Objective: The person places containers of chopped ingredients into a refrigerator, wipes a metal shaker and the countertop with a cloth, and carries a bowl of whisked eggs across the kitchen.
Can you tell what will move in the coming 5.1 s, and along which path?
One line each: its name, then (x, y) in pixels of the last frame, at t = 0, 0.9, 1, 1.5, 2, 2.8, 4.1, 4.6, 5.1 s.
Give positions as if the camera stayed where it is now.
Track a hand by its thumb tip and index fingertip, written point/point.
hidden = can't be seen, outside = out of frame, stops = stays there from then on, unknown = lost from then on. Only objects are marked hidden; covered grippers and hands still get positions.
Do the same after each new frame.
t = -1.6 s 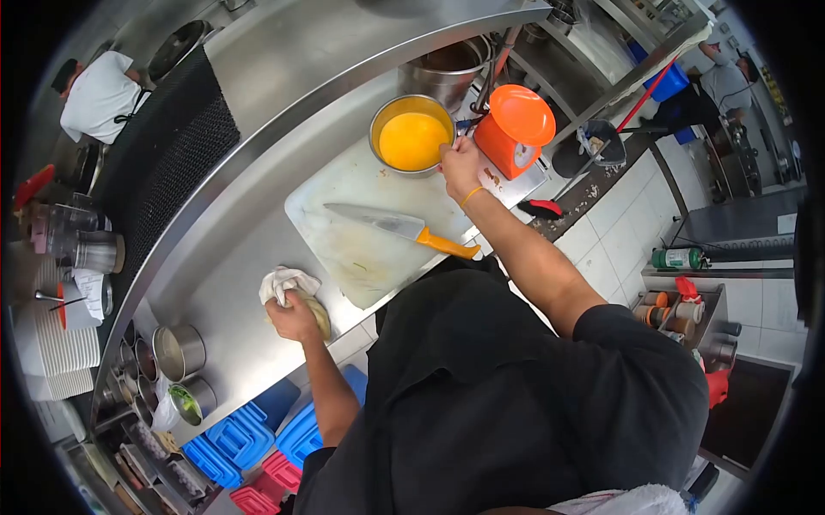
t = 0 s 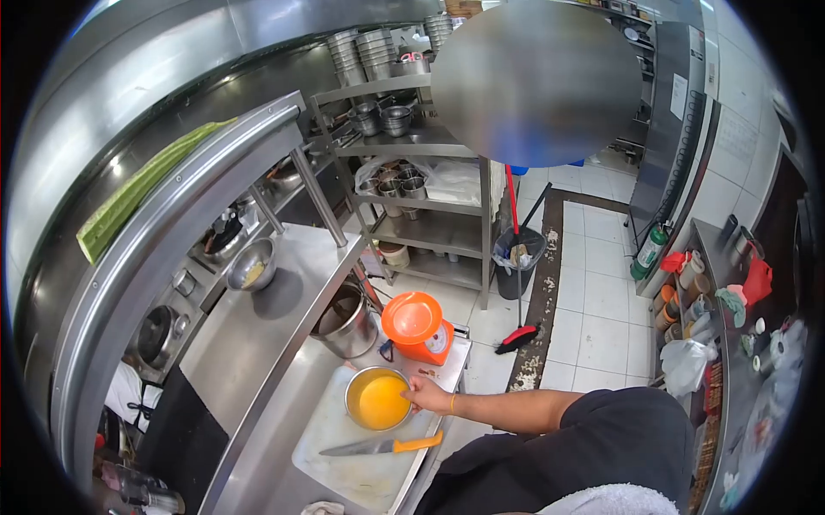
steel bowl of whisked eggs: hidden (367, 402) (350, 411) (245, 505) outside (364, 484) (654, 267) (638, 207) (625, 167)

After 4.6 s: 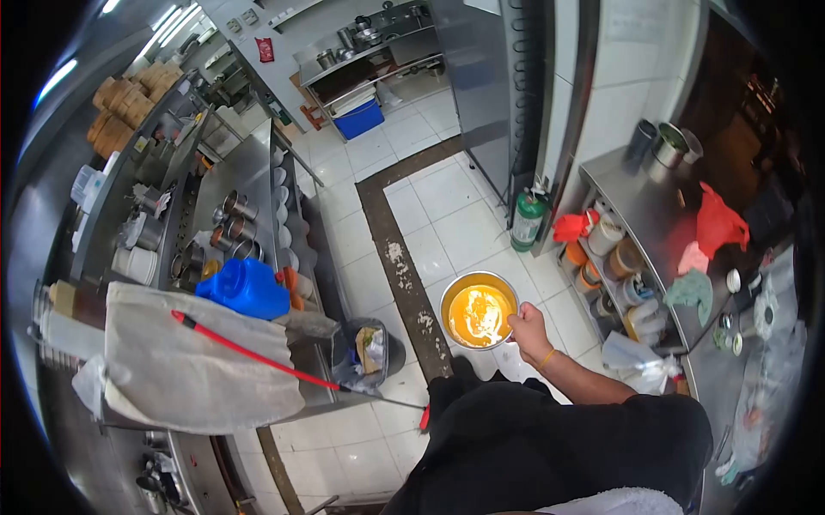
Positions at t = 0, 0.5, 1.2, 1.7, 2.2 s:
steel bowl of whisked eggs: (480, 310) (422, 180) (366, 103) (344, 75) (331, 72)
left hand: (426, 445)/(424, 447) (388, 304)/(387, 313) (345, 113)/(348, 116) (334, 86)/(332, 85) (325, 76)/(321, 77)
right hand: (508, 317)/(517, 318) (445, 182)/(450, 181) (381, 98)/(386, 97) (354, 66)/(357, 66) (378, 50)/(379, 52)

